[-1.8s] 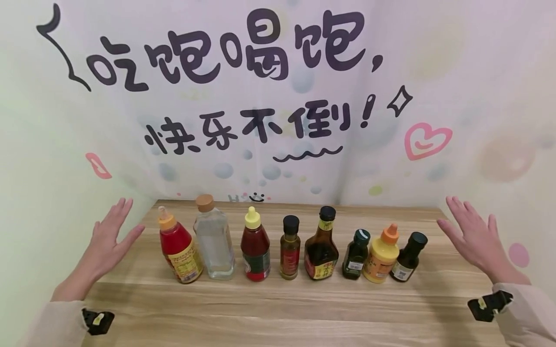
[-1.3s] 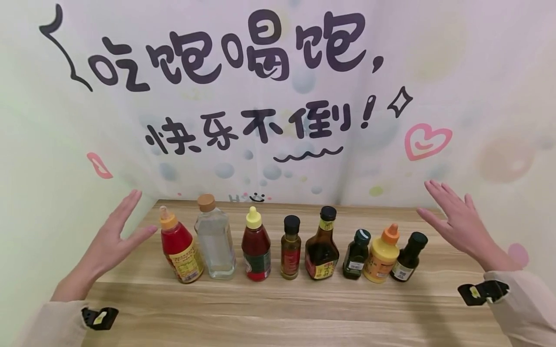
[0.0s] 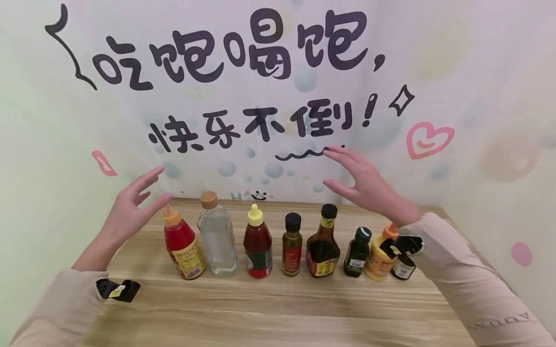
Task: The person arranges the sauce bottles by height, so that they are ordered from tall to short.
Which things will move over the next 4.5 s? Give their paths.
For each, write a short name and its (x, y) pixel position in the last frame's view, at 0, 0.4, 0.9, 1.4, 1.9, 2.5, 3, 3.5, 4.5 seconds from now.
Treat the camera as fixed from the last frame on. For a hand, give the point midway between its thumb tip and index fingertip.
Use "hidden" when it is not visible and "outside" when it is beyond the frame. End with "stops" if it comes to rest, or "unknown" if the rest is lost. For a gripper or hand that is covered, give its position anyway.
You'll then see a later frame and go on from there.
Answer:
left hand: (168, 180) (165, 172) (163, 172) (169, 184) (176, 198) (187, 215) stops
right hand: (324, 167) (288, 166) (245, 184) (215, 187) (202, 192) (202, 203) stops

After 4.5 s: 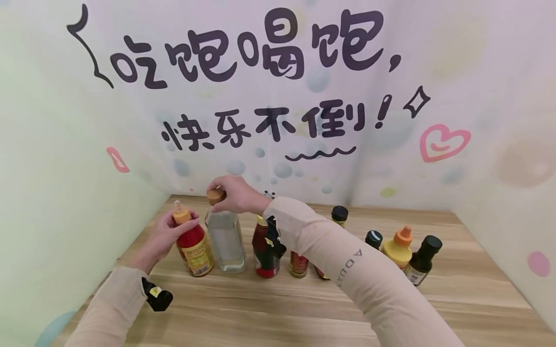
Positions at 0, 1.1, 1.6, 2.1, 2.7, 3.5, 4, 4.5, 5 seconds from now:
clear bottle with tan cap: (225, 235) (215, 204) (211, 205) (213, 204) (214, 204) (215, 203) (218, 199) stops
right hand: (210, 202) (202, 170) (200, 172) (203, 171) (203, 170) (205, 154) (221, 154) (262, 174) (312, 183)

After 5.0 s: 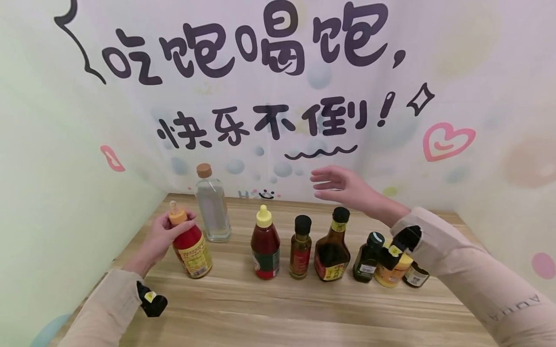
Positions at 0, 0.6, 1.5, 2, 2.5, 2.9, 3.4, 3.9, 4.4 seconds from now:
red squeeze bottle with orange cap: (190, 244) (191, 244) (191, 245) (190, 245) (189, 244) (195, 239) (214, 237) (234, 230) (243, 224)
left hand: (192, 218) (193, 218) (194, 217) (194, 217) (193, 215) (198, 211) (222, 210) (243, 204) (253, 199)
right hand: (312, 183) (333, 211) (332, 217) stops

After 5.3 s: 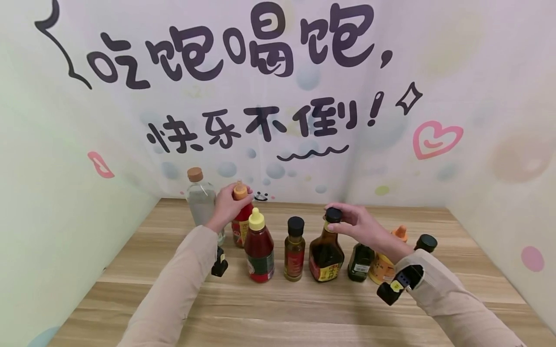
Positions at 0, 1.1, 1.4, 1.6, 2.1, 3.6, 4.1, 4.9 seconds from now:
left hand: (250, 192) (244, 187) (245, 187) (245, 187) (243, 182) (236, 177) (254, 197) (265, 221)

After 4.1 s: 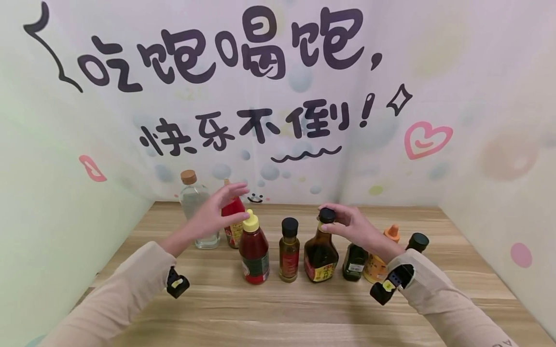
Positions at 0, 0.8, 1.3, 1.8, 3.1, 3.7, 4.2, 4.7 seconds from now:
dark red squeeze bottle with yellow cap: (254, 251) (255, 251) (254, 251) (254, 250) (254, 251) (252, 249) (257, 230) (262, 222)
left hand: (248, 198) (259, 223) (259, 225) (259, 226) (259, 227) (257, 225) (261, 207) (266, 200)

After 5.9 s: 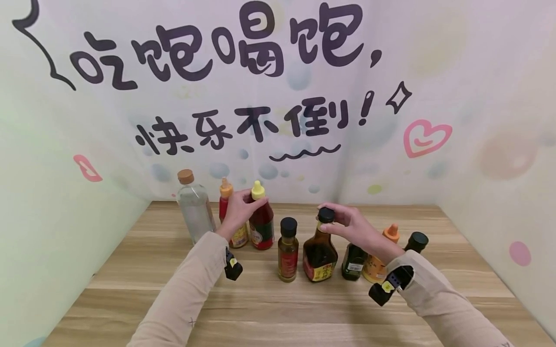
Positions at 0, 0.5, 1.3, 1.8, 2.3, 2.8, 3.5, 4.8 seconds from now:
brown glass sauce bottle with yellow label: (320, 251) (321, 251) (320, 250) (320, 250) (319, 250) (323, 243) (315, 218) (290, 211)
right hand: (318, 217) (318, 217) (317, 219) (317, 218) (317, 218) (319, 211) (310, 183) (286, 187)

